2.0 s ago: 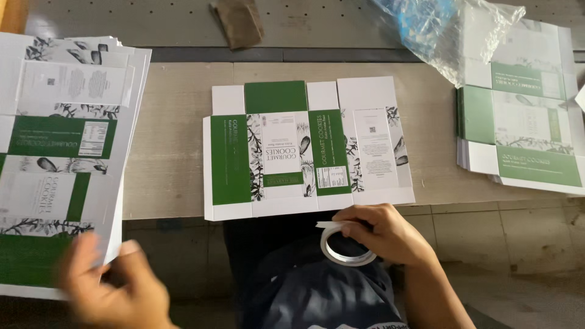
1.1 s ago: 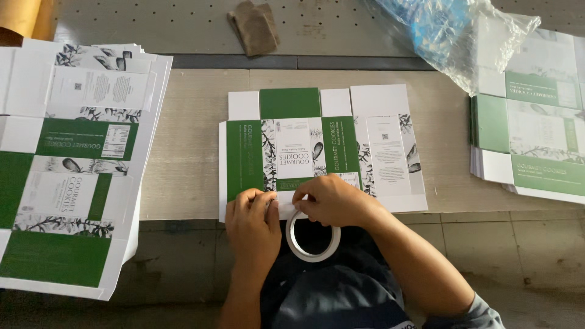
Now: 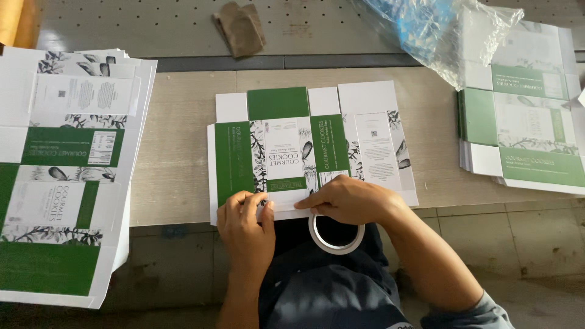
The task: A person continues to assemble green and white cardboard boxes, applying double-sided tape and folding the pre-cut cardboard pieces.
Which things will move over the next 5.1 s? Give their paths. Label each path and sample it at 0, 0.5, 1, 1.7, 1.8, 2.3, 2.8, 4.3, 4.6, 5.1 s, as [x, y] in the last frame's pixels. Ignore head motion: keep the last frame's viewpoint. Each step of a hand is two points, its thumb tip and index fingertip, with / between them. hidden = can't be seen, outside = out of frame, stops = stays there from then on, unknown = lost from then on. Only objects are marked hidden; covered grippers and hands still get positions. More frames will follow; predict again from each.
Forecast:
white double-sided tape roll: [336, 228] [341, 228] [385, 250] [415, 222] [416, 221] [417, 219] [443, 215] [456, 200] [407, 137] [386, 119]
left hand: [268, 202]/[265, 196] [300, 205]/[280, 187] [302, 207]/[280, 184] [359, 193]/[359, 178] [360, 193]/[358, 178] [371, 194]/[360, 177] [368, 195]/[358, 177] [402, 191]/[391, 165] [346, 110]/[347, 105] [344, 102]/[343, 101]
right hand: [315, 205]/[297, 206] [331, 205]/[329, 203] [375, 226]/[361, 219] [395, 193]/[387, 196] [396, 192]/[389, 196] [398, 191]/[389, 194] [423, 196]/[405, 196] [446, 176]/[430, 170] [391, 117]/[385, 115] [370, 102]/[364, 101]

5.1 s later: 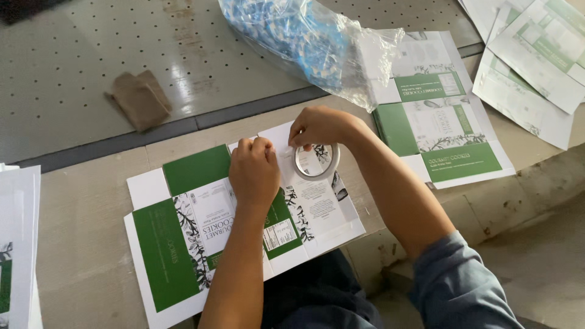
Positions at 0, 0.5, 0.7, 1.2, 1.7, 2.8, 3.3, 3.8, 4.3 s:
white double-sided tape roll: [315, 157] [322, 149] [340, 147] [339, 149] [337, 149] [343, 235] [302, 261] [306, 262] [325, 270]
green and white flat cookie box blank: [242, 218] [242, 218] [242, 218] [242, 218] [242, 218] [242, 218] [246, 210] [246, 220] [217, 166]
left hand: [270, 151]/[268, 151] [275, 153]/[269, 148] [275, 153]/[268, 149] [274, 152]/[268, 148] [284, 147]/[282, 138] [281, 141]/[278, 129] [170, 258]/[120, 260] [130, 292]/[120, 270] [241, 275]/[216, 253]
right hand: [294, 146]/[290, 145] [294, 133]/[301, 138] [309, 141]/[319, 136] [309, 143]/[316, 138] [307, 146]/[316, 139] [331, 209]/[326, 206] [292, 236]/[282, 228] [304, 235]/[293, 229] [348, 249]/[332, 240]

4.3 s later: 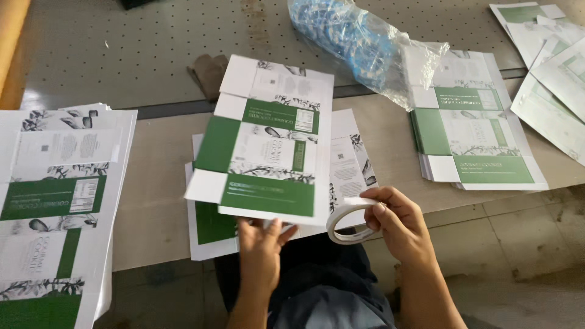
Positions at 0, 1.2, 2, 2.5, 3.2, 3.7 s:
white double-sided tape roll: [354, 222] [321, 247] [379, 228] [379, 232] [389, 229] [412, 267]
green and white flat cookie box blank: [269, 133] [285, 143] stops
left hand: [278, 221]/[259, 201] [272, 222]/[268, 215] [280, 222]/[270, 215] [280, 222]/[271, 215] [346, 216]/[331, 189] [352, 214]/[331, 190]
right hand: [377, 204]/[363, 199] [304, 219]/[299, 223] [363, 219]/[343, 217] [360, 217]/[342, 219] [379, 211]/[374, 210] [388, 246]/[379, 244]

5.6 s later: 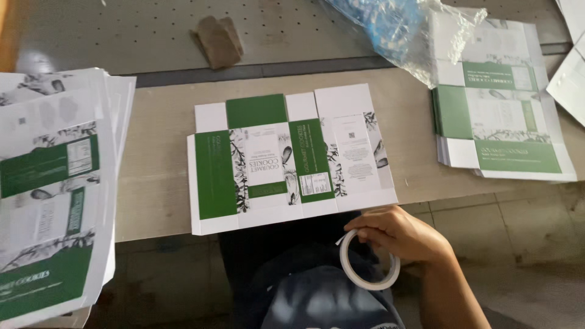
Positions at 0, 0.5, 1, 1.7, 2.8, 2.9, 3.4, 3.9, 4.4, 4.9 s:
white double-sided tape roll: [369, 260] [329, 240] [283, 237] [283, 236] [315, 231] [315, 231] [318, 230] [362, 244] [396, 216] [392, 217]
right hand: [358, 229]/[346, 227] [321, 225]/[313, 217] [272, 210]/[264, 210] [271, 207]/[263, 209] [296, 212]/[284, 210] [295, 212]/[284, 210] [309, 210]/[304, 207] [358, 221]/[344, 212] [387, 199]/[380, 198] [376, 194]/[369, 196]

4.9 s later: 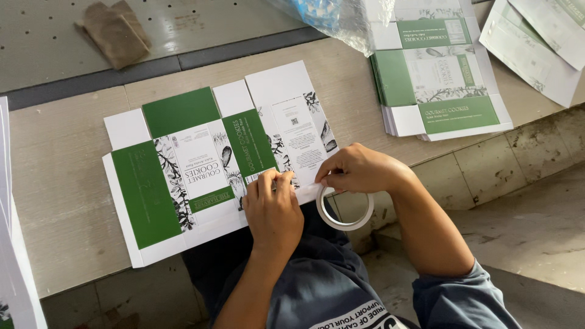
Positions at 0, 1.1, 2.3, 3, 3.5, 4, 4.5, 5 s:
white double-sided tape roll: [345, 204] [368, 189] [373, 192] [307, 114] [304, 104] [324, 97] stops
left hand: [287, 190]/[291, 178] [300, 188]/[289, 177] [335, 174]/[319, 159] [257, 93]/[255, 98] [257, 93]/[256, 94] [261, 94]/[255, 92] [261, 92]/[254, 91] [285, 89]/[273, 82]
right hand: [325, 183]/[320, 186] [348, 180]/[328, 183] [363, 169]/[358, 173] [288, 93]/[286, 92] [279, 89]/[277, 90] [292, 84]/[299, 85] [295, 89]/[306, 86] [298, 81]/[304, 81]

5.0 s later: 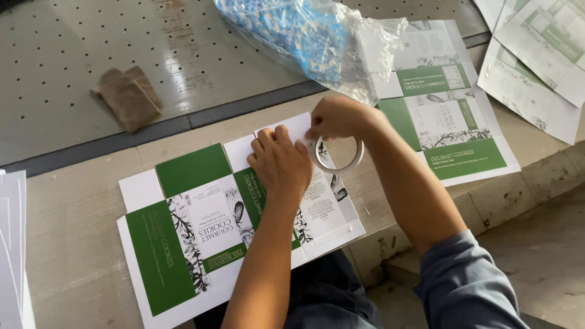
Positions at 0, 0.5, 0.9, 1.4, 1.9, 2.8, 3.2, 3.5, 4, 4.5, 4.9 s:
white double-sided tape roll: [336, 149] [342, 148] [344, 185] [209, 250] [154, 286] [121, 263] [131, 227] [136, 224] [143, 222] [118, 216] [133, 203]
left hand: [298, 145]/[286, 139] [309, 141]/[285, 136] [289, 143]/[279, 134] [150, 325]/[146, 320] outside outside outside outside outside/[128, 322] [118, 269]/[116, 253] [122, 269]/[114, 244]
right hand: [310, 136]/[315, 134] [331, 130]/[328, 132] [324, 165]/[323, 169] [178, 257]/[187, 255] [123, 317]/[134, 310] [101, 299]/[110, 284] [118, 256]/[114, 239] [125, 251]/[121, 231] [129, 248]/[123, 225] [91, 237]/[91, 230] [104, 218]/[103, 218]

